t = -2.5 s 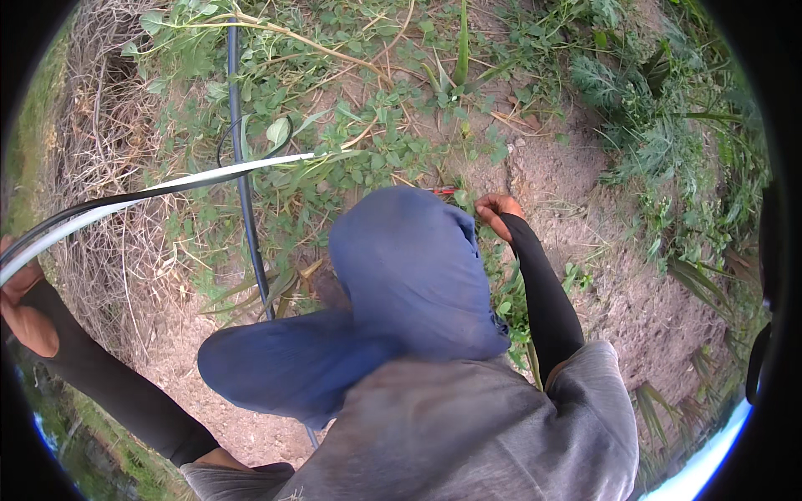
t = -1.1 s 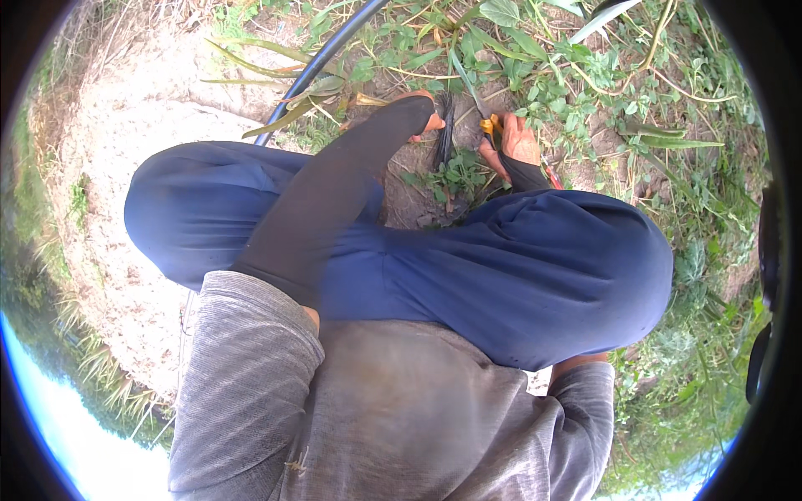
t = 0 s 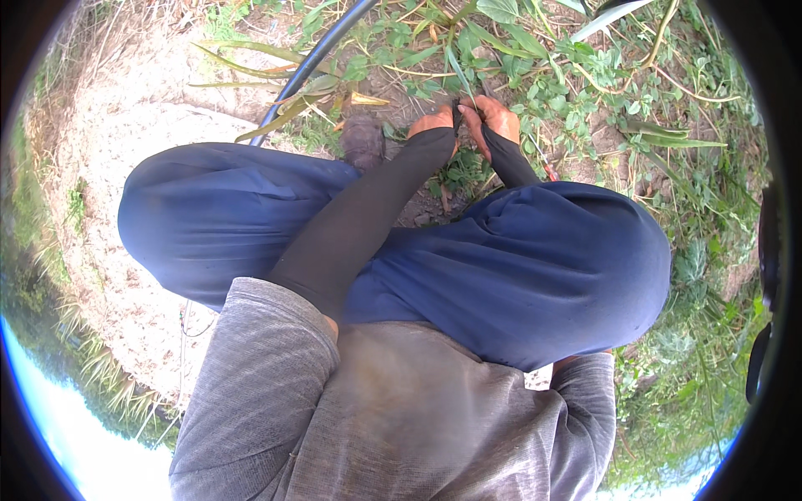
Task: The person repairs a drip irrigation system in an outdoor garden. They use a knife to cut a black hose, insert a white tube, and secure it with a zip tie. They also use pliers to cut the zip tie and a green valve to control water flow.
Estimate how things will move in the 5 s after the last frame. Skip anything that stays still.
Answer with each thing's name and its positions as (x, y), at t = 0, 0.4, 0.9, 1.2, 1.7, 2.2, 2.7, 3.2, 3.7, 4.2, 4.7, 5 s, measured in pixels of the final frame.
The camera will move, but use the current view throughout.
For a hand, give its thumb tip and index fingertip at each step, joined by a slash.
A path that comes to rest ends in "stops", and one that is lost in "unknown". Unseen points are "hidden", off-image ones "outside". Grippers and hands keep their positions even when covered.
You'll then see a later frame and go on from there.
bundle of black ties: (455, 119) (455, 112) (458, 110) (463, 112) (455, 144) (449, 141) stops
single black tie: hidden hidden hidden (472, 104) (583, 108) (735, 152) hidden hidden hidden hidden hidden hidden
left hand: (457, 141)/(442, 121) (457, 122)/(447, 119) (459, 121)/(452, 116) (464, 126)/(452, 118) (478, 119)/(447, 124) (690, 120)/(657, 127) unknown
right hand: (465, 109)/(468, 101) (466, 117)/(463, 111) (464, 115)/(467, 109) (482, 103)/(485, 100) (613, 103)/(620, 101) unknown

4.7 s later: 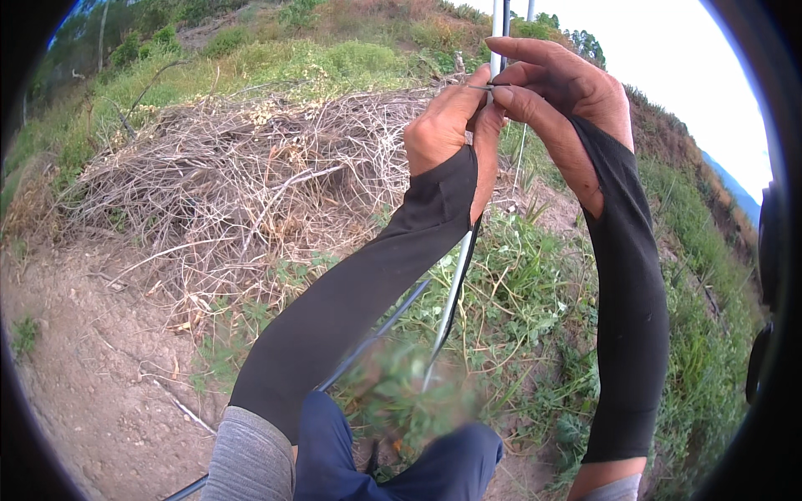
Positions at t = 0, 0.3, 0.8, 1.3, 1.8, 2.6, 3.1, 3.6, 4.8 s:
single black tie: (486, 86) (495, 80) (495, 70) (501, 72) (509, 78) (513, 75) (506, 73) (508, 70) (517, 66)
left hand: (496, 110)/(491, 74) (495, 100)/(487, 74) (471, 69)/(481, 62) (467, 56)/(486, 62) (499, 48)/(497, 48) (501, 105)/(511, 89) (487, 52)/(496, 60) (500, 58)/(515, 71) (504, 63)/(513, 78)
right hand: (510, 91)/(499, 64) (511, 96)/(510, 79) (518, 101)/(530, 95) (535, 94)/(535, 86) (517, 120)/(528, 118) (540, 75)/(533, 64) (549, 87)/(533, 74) (538, 71)/(520, 61) (535, 97)/(537, 62)

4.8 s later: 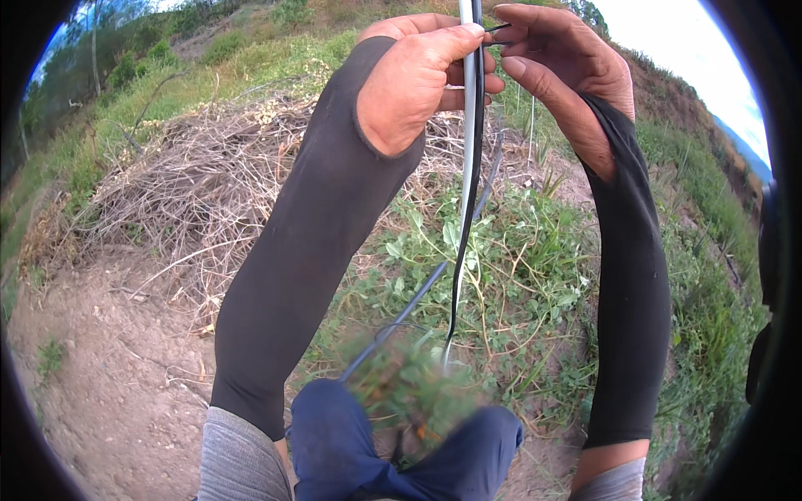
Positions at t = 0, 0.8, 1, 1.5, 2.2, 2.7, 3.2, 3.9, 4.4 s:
single black tie: (489, 30) (494, 35) (491, 35) (499, 28) (494, 37) (493, 39) (508, 39) (500, 39) (488, 38)
left hand: (474, 29)/(488, 44) (483, 32)/(505, 48) (482, 30)/(503, 46) (489, 29)/(509, 51) (480, 33)/(499, 46) (486, 39)/(503, 49) (511, 54)/(522, 50) (503, 51)/(516, 49) (496, 51)/(508, 48)
right hand: (513, 60)/(509, 23) (520, 43)/(522, 34) (522, 44)/(523, 34) (515, 38)/(521, 30) (514, 38)/(509, 29) (514, 42)/(516, 31) (531, 28)/(524, 43) (517, 41)/(527, 33) (517, 42)/(512, 32)

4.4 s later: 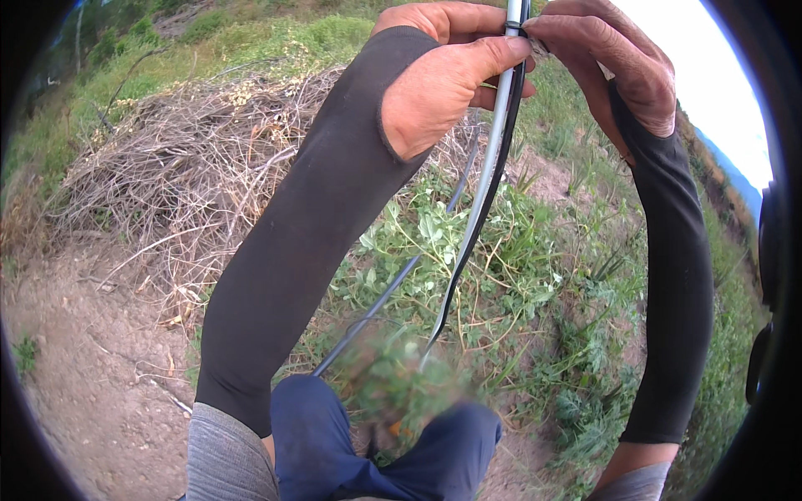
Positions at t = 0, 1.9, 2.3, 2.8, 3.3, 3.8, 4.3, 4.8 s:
bundle of black ties: (372, 438) (375, 446) (364, 433) (389, 429) (434, 416) (428, 387) (347, 380) (333, 400)
yellow-handled pliers: (395, 428) (399, 423) hidden hidden hidden (368, 388) (335, 448) (269, 423)
red-handled screwdriver: hidden hidden (451, 440) (440, 432) (427, 422) (412, 411) (401, 409) (384, 407)
left hand: (525, 41)/(532, 40) (382, 440)/(367, 434) (373, 446)/(356, 439) (388, 438)/(384, 437) (414, 429)/(413, 417) (405, 407)/(400, 400) (355, 394)/(344, 393) (342, 411)/(335, 416)
right hand: (547, 36)/(546, 24) (394, 435)/(399, 421) (417, 441)/(423, 428) (443, 447)/(451, 440) (473, 427)/(472, 420) (427, 421)/(419, 418) (392, 453)/(391, 449) (395, 437)/(390, 433)

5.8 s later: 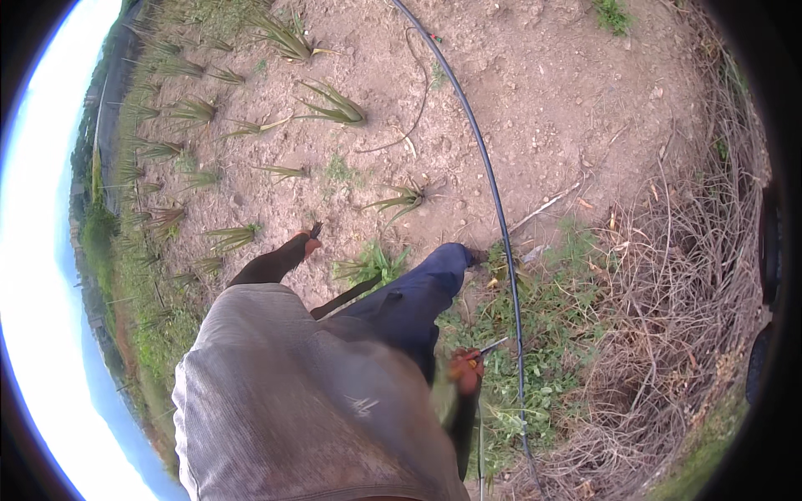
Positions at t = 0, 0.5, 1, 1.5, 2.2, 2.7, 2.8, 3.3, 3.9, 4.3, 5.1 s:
bundle of black ties: (313, 234) (287, 310) (253, 247) (195, 167) (238, 23) outside outside outside stops
yellow-handled pliers: (469, 364) (450, 392) (389, 243) (256, 102) (259, 16) outside outside outside outside stops
red-handled screwdriver: (484, 351) (440, 382) (364, 231) (233, 90) (248, 1) outside outside outside outside (326, 1) (326, 15)
thick black irrigation hose: (482, 150) (482, 150) (482, 150) (482, 150) (482, 150) (482, 150) (482, 150) (482, 150) (482, 150) (482, 150) outside
left hand: (321, 244)/(314, 247) (297, 312)/(296, 315) (259, 245)/(259, 250) (200, 159)/(203, 163) (235, 28)/(245, 23) outside outside outside outside outside outside
right hand: (468, 357)/(468, 352) (444, 376)/(444, 375) (359, 242)/(369, 229) (226, 107)/(244, 89) (242, 9)/(250, 11) outside outside outside outside (319, 3)/(334, 6) (321, 19)/(331, 23)

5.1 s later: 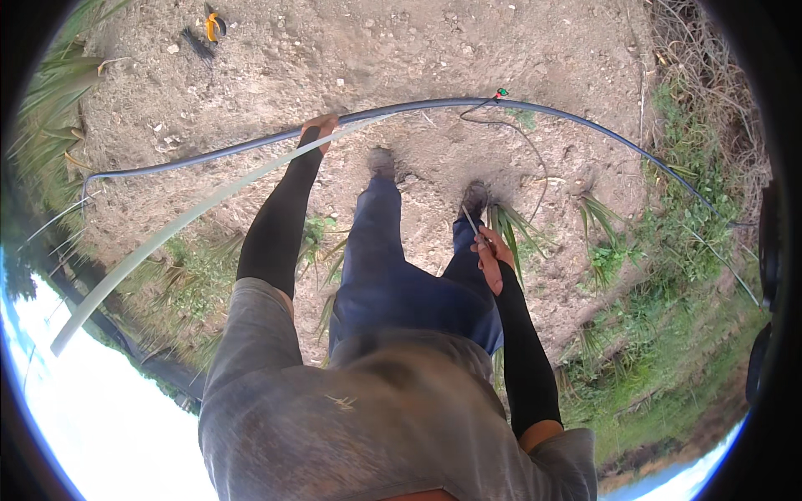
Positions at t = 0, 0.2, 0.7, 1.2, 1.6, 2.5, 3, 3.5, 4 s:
red-handled screwdriver: (476, 234) (469, 209) (415, 124) (410, 113) (407, 112) (400, 109) (397, 112) stops
thick black irrigation hose: (328, 123) (340, 126) (380, 128) (387, 129) (390, 130) (397, 125) stops
left hand: (338, 122)/(338, 118) (351, 109)/(351, 109) (380, 123)/(385, 121) (382, 120)/(384, 121) (382, 121)/(384, 118) stops
right hand: (479, 244)/(481, 230) (468, 219)/(471, 203) (422, 132)/(421, 123) (417, 122)/(415, 113) (416, 117)/(411, 111) (402, 111)/(402, 111) (398, 115)/(397, 116) (398, 117)/(398, 116) (402, 124)/(404, 118)

